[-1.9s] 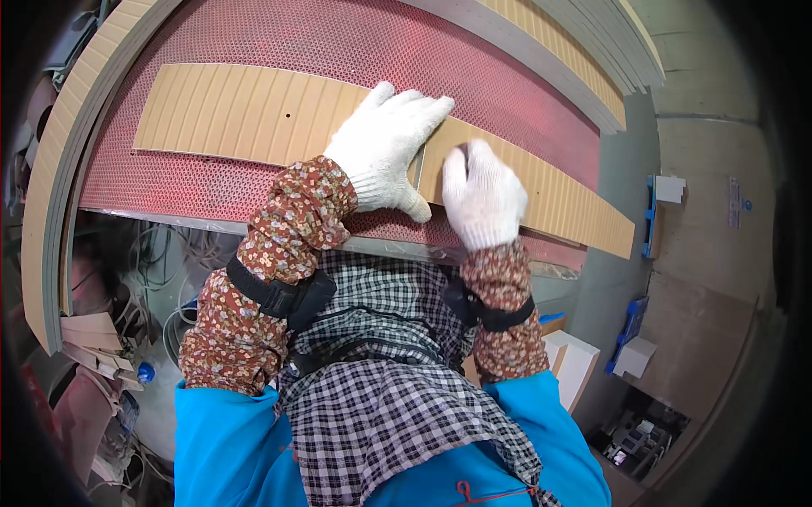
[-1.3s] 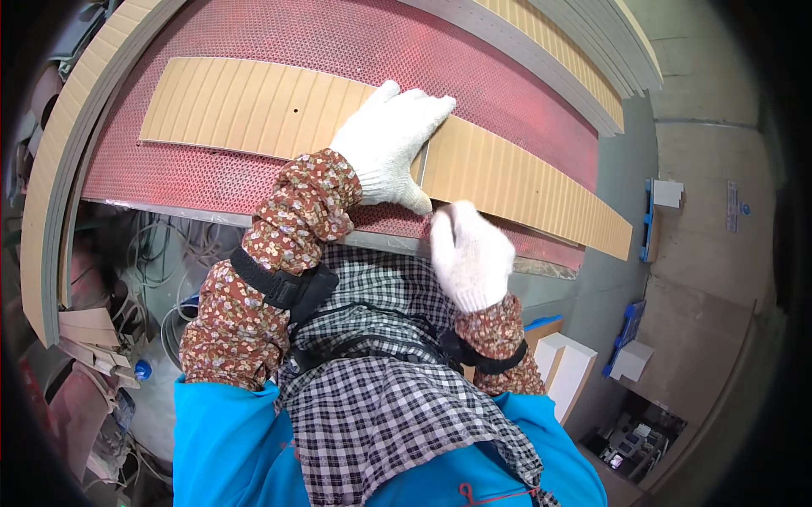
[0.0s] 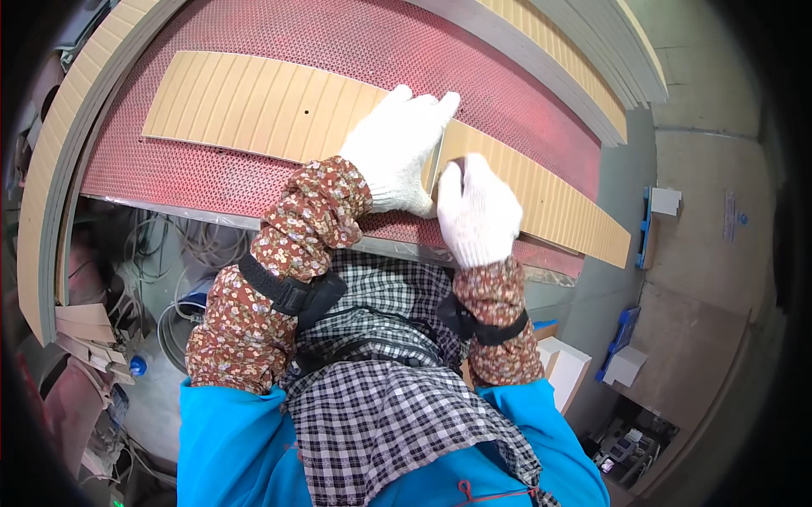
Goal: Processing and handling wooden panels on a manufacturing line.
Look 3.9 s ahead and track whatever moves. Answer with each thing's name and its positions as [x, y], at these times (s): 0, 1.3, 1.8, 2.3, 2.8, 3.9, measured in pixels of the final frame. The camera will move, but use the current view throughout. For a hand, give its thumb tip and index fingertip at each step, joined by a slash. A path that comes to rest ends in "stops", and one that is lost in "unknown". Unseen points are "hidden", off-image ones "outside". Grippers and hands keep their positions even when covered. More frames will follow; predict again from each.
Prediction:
grooved tan wooden panel: [538, 196] [535, 197] [542, 201] [534, 201] [558, 212] [546, 199]
small piece of sandpaper: [459, 165] [454, 198] [471, 112] hidden hidden [531, 232]
left hand: [426, 197]/[447, 94] [430, 200]/[450, 101] [426, 201]/[450, 100] [421, 204]/[450, 105] [390, 195]/[429, 108] [487, 214]/[527, 146]
right hand: [452, 157]/[460, 162] [448, 197]/[451, 202] [461, 107]/[472, 119] [431, 241]/[442, 248] [503, 223]/[502, 231] [528, 230]/[511, 237]

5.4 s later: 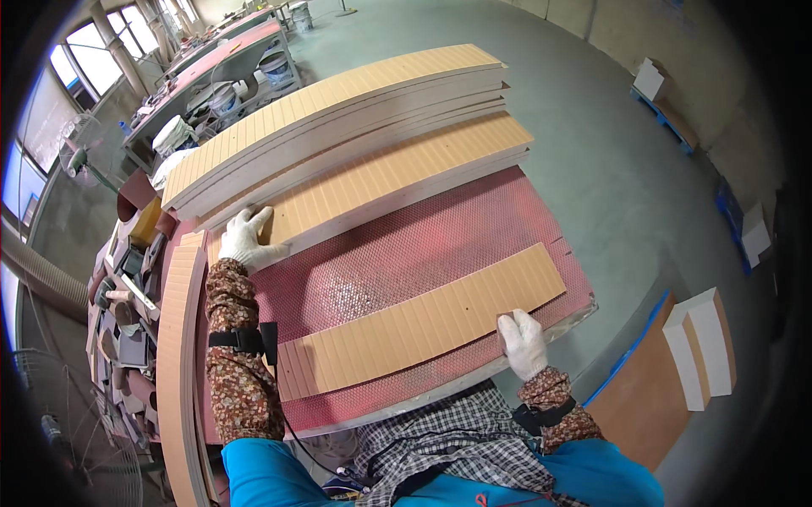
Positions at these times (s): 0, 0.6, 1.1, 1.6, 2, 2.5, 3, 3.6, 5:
grooved tan wooden panel: [393, 175] [367, 178] [352, 184] [352, 184] [352, 184] [352, 184] [352, 184] [352, 184] hidden
grooved tan wooden panel: [425, 324] [413, 327] [390, 337] [385, 335] [397, 329] [398, 326] [396, 329] [378, 334] [382, 336]
small piece of sandpaper: [507, 314] [507, 314] [509, 313] [556, 291] [564, 271] [571, 262] [553, 278] [542, 309] hidden
left hand: [286, 253]/[265, 208] [265, 263]/[231, 233] [260, 364]/[221, 356] [254, 366]/[217, 362] [263, 364]/[225, 358] [269, 360]/[234, 350] [321, 350]/[293, 325] [397, 325]/[373, 296] [402, 316]/[380, 297]
right hand: [503, 318]/[501, 330] [504, 318]/[504, 327] [508, 315]/[506, 326] [552, 291]/[557, 291] [559, 274]/[567, 268] [565, 265]/[576, 260] [547, 282]/[558, 279] [536, 313]/[546, 309] [513, 259]/[523, 261]

